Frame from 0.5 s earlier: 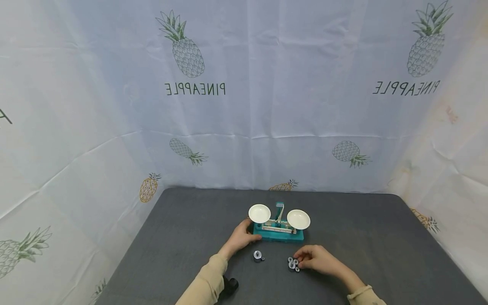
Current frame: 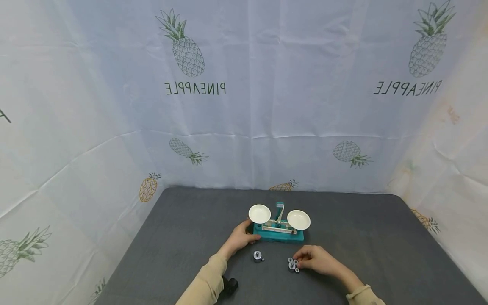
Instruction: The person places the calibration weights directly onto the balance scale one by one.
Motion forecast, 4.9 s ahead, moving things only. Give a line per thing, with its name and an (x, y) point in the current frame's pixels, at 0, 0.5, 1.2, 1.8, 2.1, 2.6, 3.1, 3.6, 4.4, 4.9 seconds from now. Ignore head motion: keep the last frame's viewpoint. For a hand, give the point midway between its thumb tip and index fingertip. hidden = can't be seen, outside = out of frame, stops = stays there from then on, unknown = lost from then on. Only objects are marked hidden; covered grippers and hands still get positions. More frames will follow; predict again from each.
small silver calibration weight: (295, 262) (295, 261) (300, 257) (304, 248) (305, 243) (304, 230) (302, 220) (300, 219) (296, 218) (295, 217)
right hand: (296, 266) (296, 266) (300, 262) (304, 252) (306, 246) (305, 235) (304, 224) (301, 221) (295, 220) (295, 219)

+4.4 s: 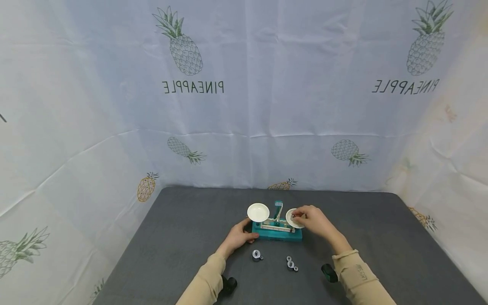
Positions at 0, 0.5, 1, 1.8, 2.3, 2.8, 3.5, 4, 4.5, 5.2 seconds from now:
small silver calibration weight: (296, 269) (296, 269) (296, 269) (296, 269) (296, 269) (296, 269) (296, 268) (296, 267) (300, 260) (303, 247)
right hand: (294, 219) (294, 217) (295, 217) (299, 228) (299, 249) (298, 265) (296, 274) (296, 273) (300, 266) (304, 252)

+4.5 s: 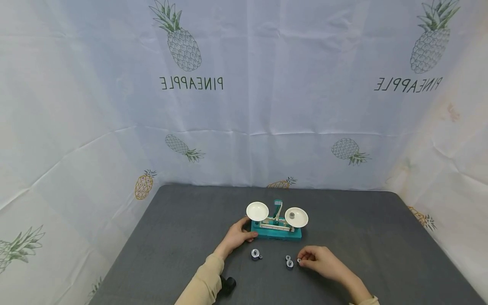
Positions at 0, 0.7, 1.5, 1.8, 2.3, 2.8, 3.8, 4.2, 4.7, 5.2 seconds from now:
small silver calibration weight: (300, 260) (303, 247) (300, 223) (299, 217) stops
right hand: (299, 266) (304, 251) (301, 228) (300, 221) (299, 218) (298, 217) (299, 217) (299, 221) (293, 236) (289, 251)

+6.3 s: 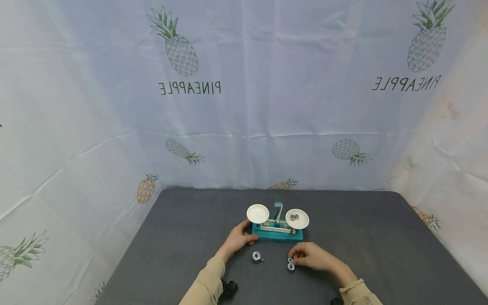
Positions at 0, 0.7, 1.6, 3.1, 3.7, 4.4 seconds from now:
small silver calibration weight: (291, 259) (293, 256) (298, 232) (295, 221) stops
right hand: (292, 265) (293, 260) (299, 236) (297, 224) (298, 223) (293, 240)

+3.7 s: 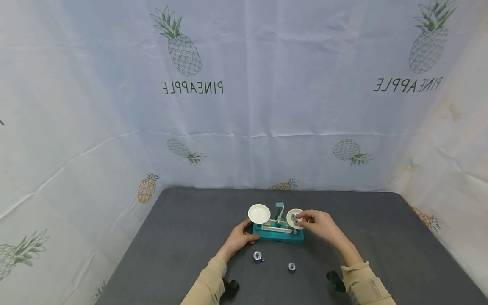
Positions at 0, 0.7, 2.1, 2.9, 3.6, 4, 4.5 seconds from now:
medium silver calibration weight: (292, 268) (292, 268) (292, 267) (293, 266) (301, 248) (304, 233) (305, 222)
right hand: (299, 223) (295, 240) (292, 273) (294, 272) (301, 254) (305, 238) (306, 225)

